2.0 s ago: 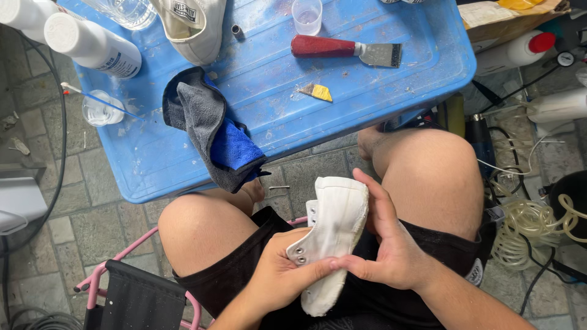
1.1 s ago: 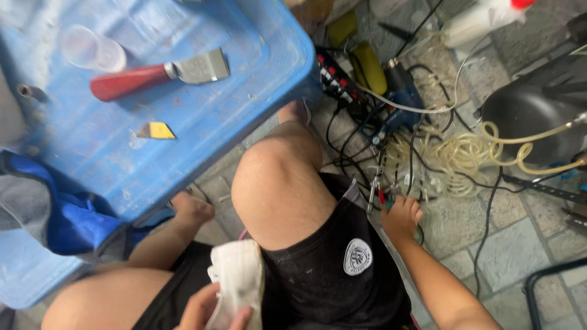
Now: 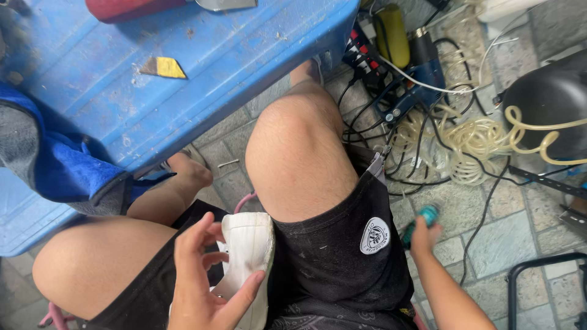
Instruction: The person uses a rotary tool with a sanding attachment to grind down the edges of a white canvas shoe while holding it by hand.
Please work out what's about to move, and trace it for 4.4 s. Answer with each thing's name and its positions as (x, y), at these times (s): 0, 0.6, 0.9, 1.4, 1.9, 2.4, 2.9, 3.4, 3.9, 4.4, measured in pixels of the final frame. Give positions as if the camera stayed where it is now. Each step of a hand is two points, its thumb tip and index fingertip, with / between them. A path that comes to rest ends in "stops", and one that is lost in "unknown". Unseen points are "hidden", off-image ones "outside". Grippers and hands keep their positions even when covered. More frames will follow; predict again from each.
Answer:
white canvas shoe upper: (246, 273) outside outside outside outside (268, 319) outside (165, 314) (209, 300) (239, 291)
teal rotary tool: (420, 225) outside outside (396, 238) (375, 229) (378, 238) (360, 255) (349, 261) (348, 271) (355, 267)
left hand: (260, 273)/(206, 216) (284, 303)/(287, 264) (311, 318)/(317, 289) outside/(317, 249) (349, 321)/(320, 252) (296, 316)/(285, 296) (203, 292)/(206, 266) (214, 265)/(223, 253) (268, 290)/(275, 234) (287, 286)/(300, 254)
right hand: (419, 208)/(431, 211) outside outside (433, 252)/(366, 216) (406, 247)/(361, 197) (397, 264)/(354, 215) (367, 277)/(339, 221) (357, 282)/(323, 235) (353, 286)/(322, 240) (357, 282)/(327, 214)

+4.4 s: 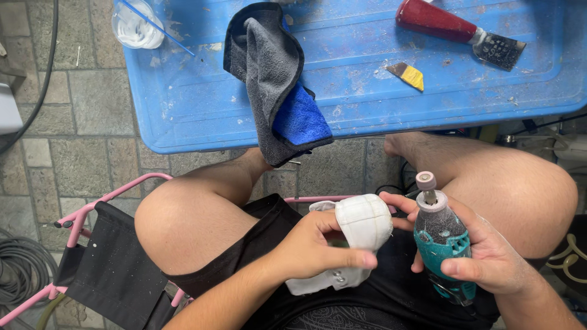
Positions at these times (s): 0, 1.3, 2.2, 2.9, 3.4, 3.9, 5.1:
white canvas shoe upper: (347, 243) (314, 197) (315, 199) (313, 196) (315, 197) (314, 195) (317, 200)
teal rotary tool: (444, 249) (419, 257) (413, 263) (411, 258) (409, 260) (412, 255) (409, 260)
left hand: (366, 253)/(375, 227) (349, 193)/(357, 190) (349, 192)/(355, 193) (348, 191)/(353, 193) (349, 190)/(351, 193) (349, 189)/(352, 192) (346, 186)/(351, 187)
right hand: (452, 263)/(412, 193) (416, 266)/(388, 228) (405, 272)/(381, 232) (404, 269)/(380, 230) (400, 272)/(380, 231) (403, 266)/(382, 225) (402, 271)/(382, 229)

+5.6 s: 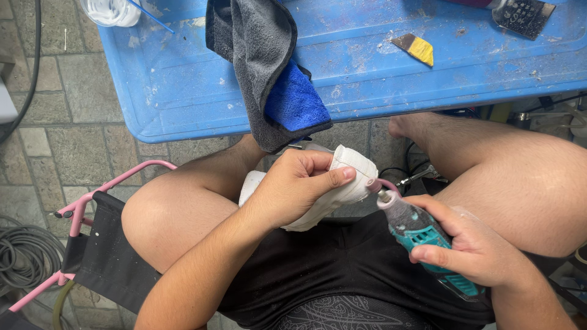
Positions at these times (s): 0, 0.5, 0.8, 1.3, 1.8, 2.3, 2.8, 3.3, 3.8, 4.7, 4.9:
white canvas shoe upper: (319, 194) (319, 192) (319, 190) (321, 194) (326, 195) (331, 190) (250, 241) (290, 221) (298, 215) stops
teal rotary tool: (424, 242) (423, 241) (423, 241) (417, 248) (425, 242) (454, 254) (461, 255) (434, 250) (422, 244) (413, 244) (414, 242)
left hand: (351, 172)/(358, 173) (353, 175)/(359, 173) (352, 175)/(358, 173) (352, 173)/(359, 172) (348, 167)/(353, 172) (345, 172)/(352, 177) (268, 247)/(276, 195) (333, 204)/(341, 190) (335, 182)/(340, 180) stops
right hand: (412, 255)/(394, 209) (412, 255)/(394, 210) (411, 257)/(392, 210) (408, 262)/(390, 215) (410, 259)/(390, 210) (469, 277)/(421, 224) (480, 274)/(423, 226) (429, 268)/(397, 217) (411, 260)/(391, 212) (401, 263)/(383, 215) (401, 260)/(383, 212)

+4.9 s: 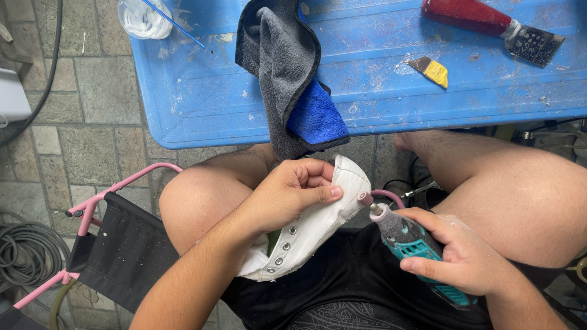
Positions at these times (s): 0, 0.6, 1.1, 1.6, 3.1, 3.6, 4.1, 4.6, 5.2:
left hand: (340, 192)/(345, 189) (339, 191)/(344, 188) (339, 192)/(344, 189) (339, 191)/(344, 190) (336, 189)/(340, 189) (337, 189)/(340, 188) (335, 214)/(339, 185) (337, 203)/(342, 185) (338, 203)/(339, 185)

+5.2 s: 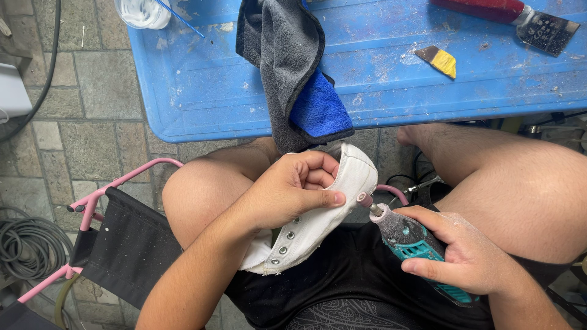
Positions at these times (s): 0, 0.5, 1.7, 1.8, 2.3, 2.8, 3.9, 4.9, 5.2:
left hand: (342, 200)/(343, 181) (342, 197)/(343, 178) (341, 196)/(341, 177) (341, 195)/(341, 178) (341, 191)/(339, 175) (342, 189)/(338, 177) (340, 187)/(337, 178) (341, 185)/(338, 175) (345, 190)/(341, 180)
right hand: (405, 269)/(388, 223) (402, 269)/(385, 221) (397, 272)/(380, 224) (398, 268)/(382, 221) (400, 273)/(381, 225) (401, 272)/(383, 223) (402, 268)/(384, 219) (408, 265)/(390, 214) (416, 267)/(398, 215)

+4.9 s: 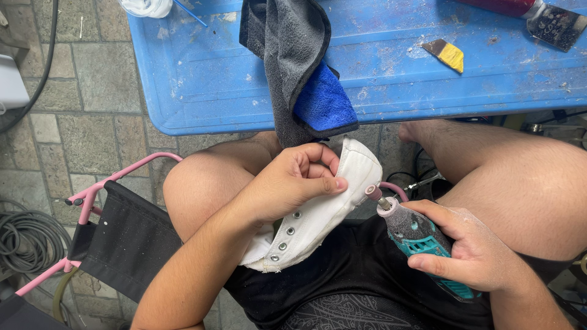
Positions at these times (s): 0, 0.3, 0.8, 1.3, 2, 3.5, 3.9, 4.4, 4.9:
white canvas shoe upper: (310, 210) (309, 210) (312, 207) (313, 207) (313, 206) (311, 206) (310, 206) (300, 203) (309, 204)
teal rotary tool: (424, 247) (430, 247) (422, 245) (413, 250) (408, 254) (411, 249) (411, 251) (423, 249) (415, 253)
left hand: (345, 183)/(342, 173) (349, 187)/(344, 178) (347, 181)/(350, 173) (346, 179)/(347, 172) (348, 180)/(347, 173) (346, 175)/(344, 169) (346, 177)/(344, 170) (336, 173)/(334, 167) (334, 194)/(341, 189)
right hand: (410, 265)/(393, 213) (418, 267)/(401, 215) (409, 264)/(395, 212) (402, 266)/(386, 218) (399, 271)/(383, 221) (400, 267)/(385, 218) (403, 269)/(387, 219) (413, 267)/(395, 216) (404, 272)/(388, 223)

